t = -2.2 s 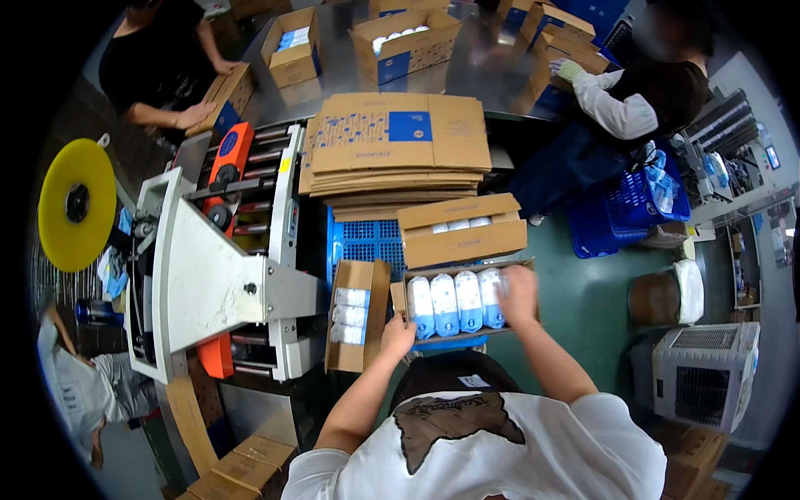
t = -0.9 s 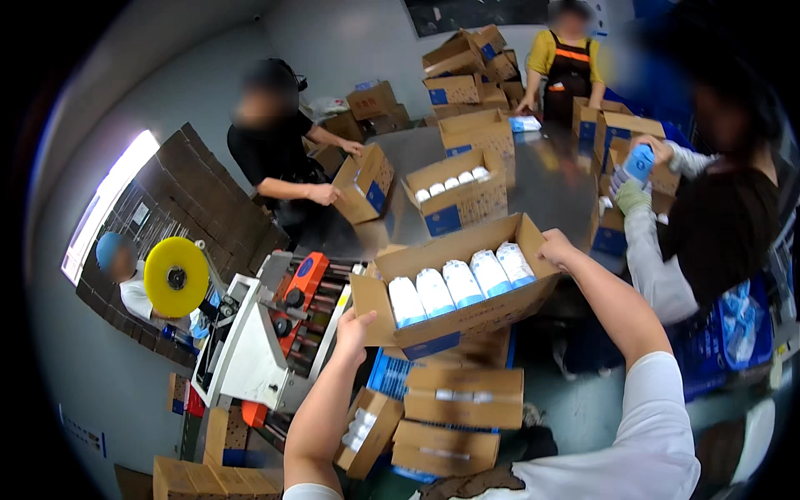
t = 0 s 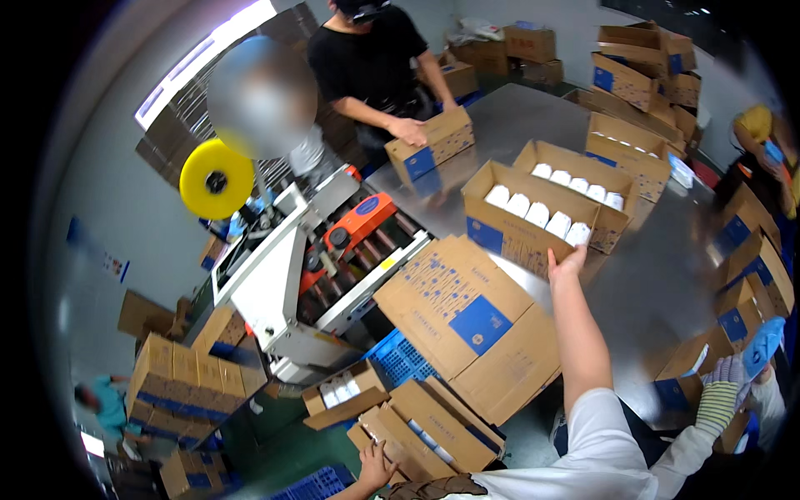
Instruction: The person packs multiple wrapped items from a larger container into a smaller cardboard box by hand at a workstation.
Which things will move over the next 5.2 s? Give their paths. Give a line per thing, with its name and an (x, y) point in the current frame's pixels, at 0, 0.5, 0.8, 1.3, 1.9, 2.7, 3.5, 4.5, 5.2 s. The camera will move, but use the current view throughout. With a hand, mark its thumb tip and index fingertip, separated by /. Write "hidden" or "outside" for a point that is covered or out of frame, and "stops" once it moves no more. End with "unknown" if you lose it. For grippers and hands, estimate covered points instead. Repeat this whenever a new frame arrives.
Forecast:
cardboard box of wipe packs: (528, 219) (438, 275) stops
blue and white wipe pack: hidden hidden hidden hidden hidden (373, 430) (377, 435) outside outside
left hand: (399, 461)/(385, 439) (388, 457)/(369, 436) (388, 434)/(374, 412) (363, 463)/(356, 450) (367, 433)/(363, 424) (358, 437)/(367, 421) (363, 431)/(369, 424) outside outside
right hand: (582, 240)/(574, 239) (438, 420)/(432, 417) (444, 479)/(445, 473) (411, 493)/(413, 479) (402, 487)/(404, 483) (407, 476)/(416, 472) (389, 424)/(389, 424) outside outside

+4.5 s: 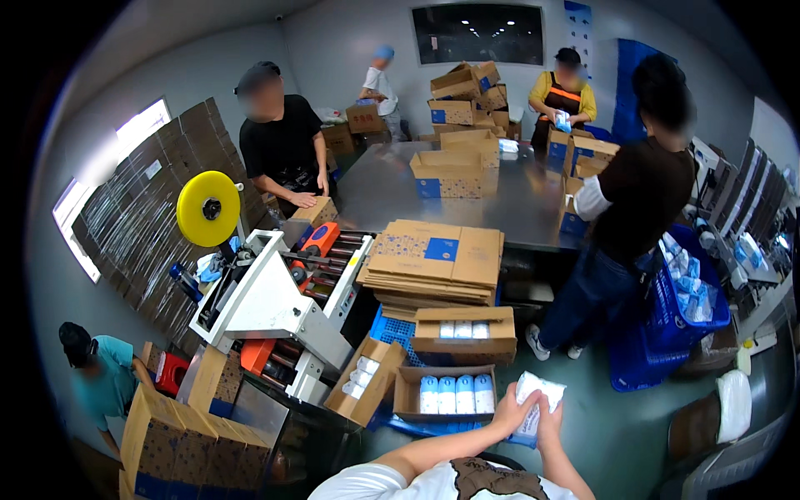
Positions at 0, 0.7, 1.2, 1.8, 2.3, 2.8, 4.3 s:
blue and white wipe pack: (535, 407) (590, 414) (463, 398) (421, 399) (411, 395) stops
blue and white wipe pack: (429, 395) (429, 395) (429, 395) (429, 395) (429, 395) (436, 399) (550, 391)
left hand: (538, 394)/(523, 384) (591, 403)/(575, 399) (432, 399)/(428, 393) (405, 416)/(409, 413) (400, 417)/(402, 415) (395, 413)/(395, 414) (549, 381)/(541, 369)
right hand: (542, 396)/(550, 390) (588, 412)/(596, 408) (461, 419)/(478, 393) (426, 414)/(437, 396) (418, 416)/(424, 414) (432, 387)/(434, 387) (555, 393)/(561, 387)

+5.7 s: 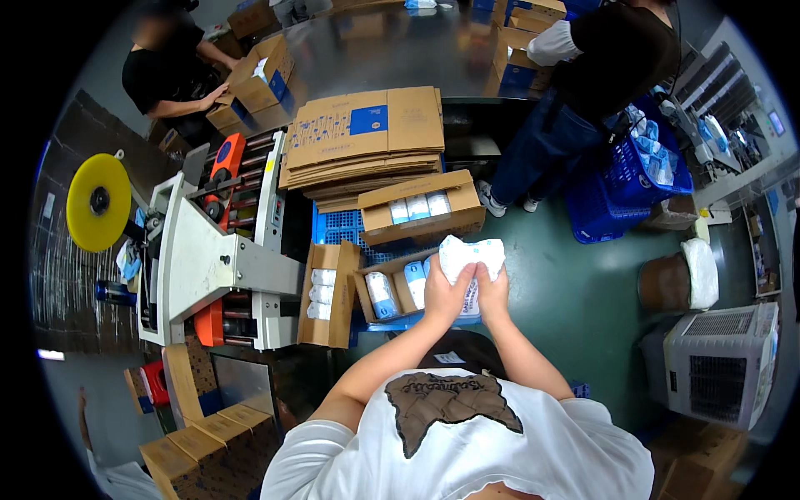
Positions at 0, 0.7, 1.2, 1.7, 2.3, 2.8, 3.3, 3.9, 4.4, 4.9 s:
cardboard box of wipe packs: (406, 286) (417, 288) (422, 291) (423, 291) (423, 291) (413, 282) stops
blue and white wipe pack: (471, 269) (403, 276) (399, 290) stops
blue and white wipe pack: (416, 282) (416, 282) (416, 282) (416, 282) (417, 289) (414, 297) (535, 285) (536, 280) (424, 285) (413, 277)
left hand: (470, 265)/(451, 256) (372, 302)/(370, 294) (376, 321)/(374, 301) (375, 323)/(374, 302) (374, 323)/(372, 305) (406, 304)/(413, 292) (525, 278)/(510, 269) (520, 295)/(503, 266) (406, 316)/(412, 308) (401, 314)/(411, 306)
right hand: (479, 263)/(482, 255) (415, 296)/(416, 266) (408, 310)/(420, 300) (406, 311)/(408, 299) (420, 277)/(421, 275) (452, 320)/(455, 312) (526, 284)/(537, 278) (516, 305)/(515, 278) (426, 290)/(433, 281) (418, 304)/(429, 287)

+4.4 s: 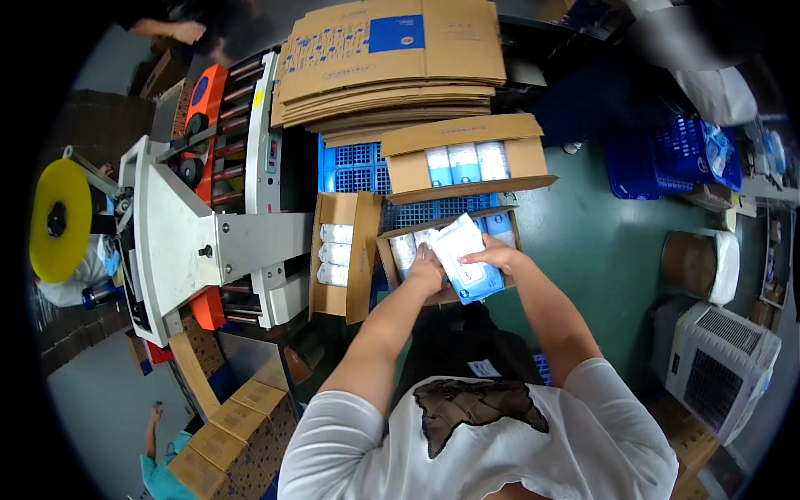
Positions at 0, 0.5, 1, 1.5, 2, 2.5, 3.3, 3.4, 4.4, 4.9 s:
blue and white wipe pack: (466, 257) (450, 237) (450, 248) stops
blue and white wipe pack: (479, 225) (479, 225) (479, 225) (474, 240) (473, 243) (560, 318) (620, 323) (598, 312) (477, 240) (485, 246)
left hand: (436, 278)/(442, 266) (429, 272)/(440, 262) (440, 283)/(447, 268) (449, 285)/(451, 274) (443, 251)/(449, 259) (524, 300)/(518, 263) (581, 284)/(564, 266) (538, 276)/(530, 256) (424, 310)/(422, 287) (425, 312)/(420, 290)
right hand: (464, 256)/(471, 239) (450, 264)/(465, 244) (457, 280)/(459, 275) (468, 224)/(474, 225) (477, 259)/(477, 255) (545, 290)/(543, 271) (581, 302)/(586, 279) (559, 298)/(565, 263) (479, 256)/(482, 245) (491, 227)/(490, 226)

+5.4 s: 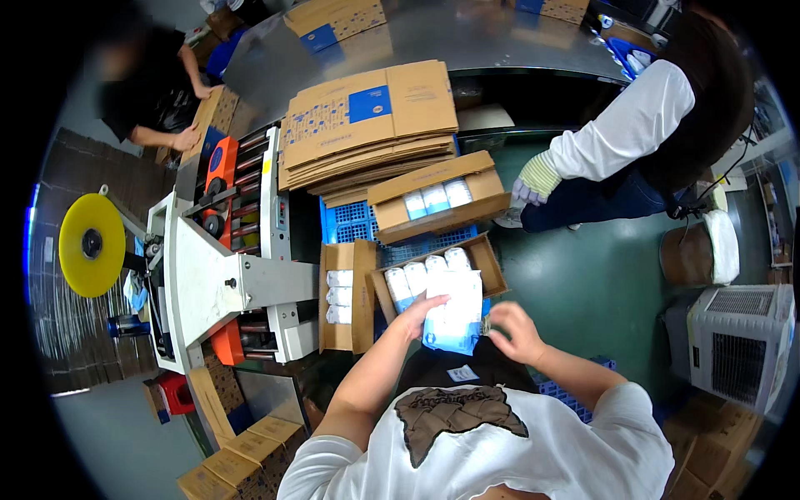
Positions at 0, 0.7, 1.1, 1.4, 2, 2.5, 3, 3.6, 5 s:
cardboard box of wipe packs: (438, 280) (438, 280) (438, 280) (438, 280) (443, 288) (450, 287) (428, 254) (338, 81) hidden
cardboard box of wipe packs: (346, 296) (346, 296) (346, 296) (346, 296) (346, 296) (346, 296) (346, 296) (343, 294) (426, 300)
blue and white wipe pack: (452, 311) (619, 306) (578, 297) (538, 256) (464, 260) (454, 266) (454, 266) hidden hidden
left hand: (449, 294)/(453, 286) (557, 273)/(543, 271) (509, 267)/(500, 265) (443, 303)/(433, 296) (414, 326)/(408, 312) (398, 309)/(392, 317) (328, 249)/(313, 258) (319, 275)/(320, 272) (372, 317)/(365, 301)
right hand: (493, 328)/(494, 314) (561, 287)/(561, 284) (521, 301)/(531, 277) (492, 281)/(512, 250) (473, 301)/(486, 281) (507, 277)/(515, 274) (537, 290)/(533, 281) (358, 83)/(359, 80) (444, 329)/(452, 325)

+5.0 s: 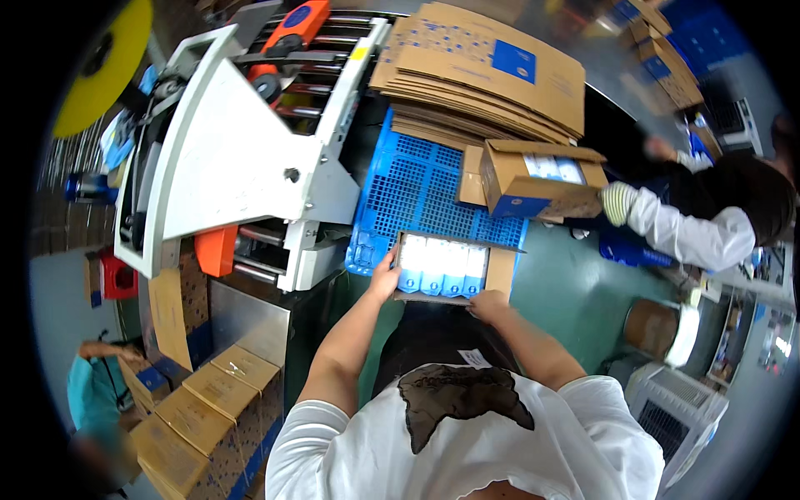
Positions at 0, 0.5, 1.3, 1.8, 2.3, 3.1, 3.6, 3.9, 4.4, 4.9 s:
cardboard box of wipe packs: (452, 269) (466, 272) (458, 271) (476, 270) stops
blue and white wipe pack: (475, 270) (475, 270) (487, 275) (495, 280) (564, 338) (567, 314) (568, 301) (532, 286) (548, 273) (504, 280)
left hand: (401, 267)/(397, 246) (424, 276)/(434, 253) (452, 306)/(452, 302) (495, 264)/(501, 285) (595, 340)/(593, 323) (615, 334)/(600, 320) (597, 338)/(599, 297) (566, 288)/(554, 275) (472, 281)/(477, 269) (451, 301)/(468, 249)
right hand: (469, 308)/(474, 306) (516, 296)/(520, 292) (492, 298)/(490, 295) (528, 321)/(536, 322) (593, 384)/(604, 361) (604, 332)/(597, 326) (609, 323)/(587, 304) (564, 300)/(566, 292) (561, 288)/(577, 281) (511, 289)/(528, 265)

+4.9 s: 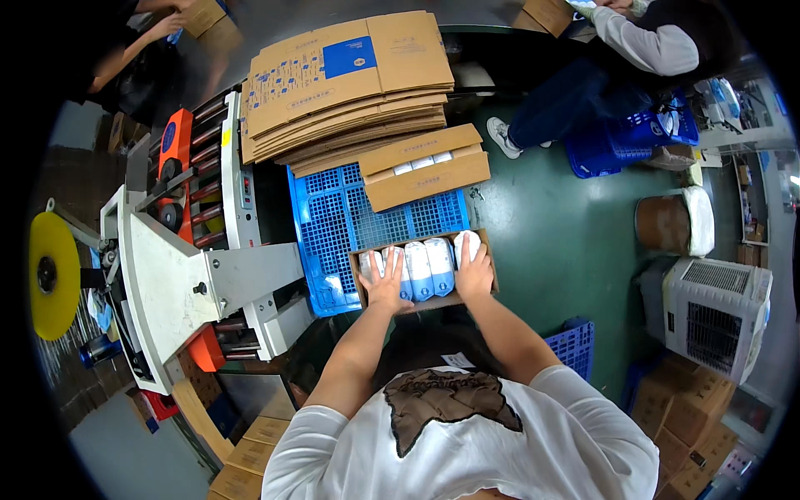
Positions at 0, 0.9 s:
blue and white wipe pack: (468, 256) (454, 267)
left hand: (410, 307)/(401, 252) (405, 306)/(382, 282)
right hand: (467, 266)/(470, 236) (437, 256)/(441, 259)

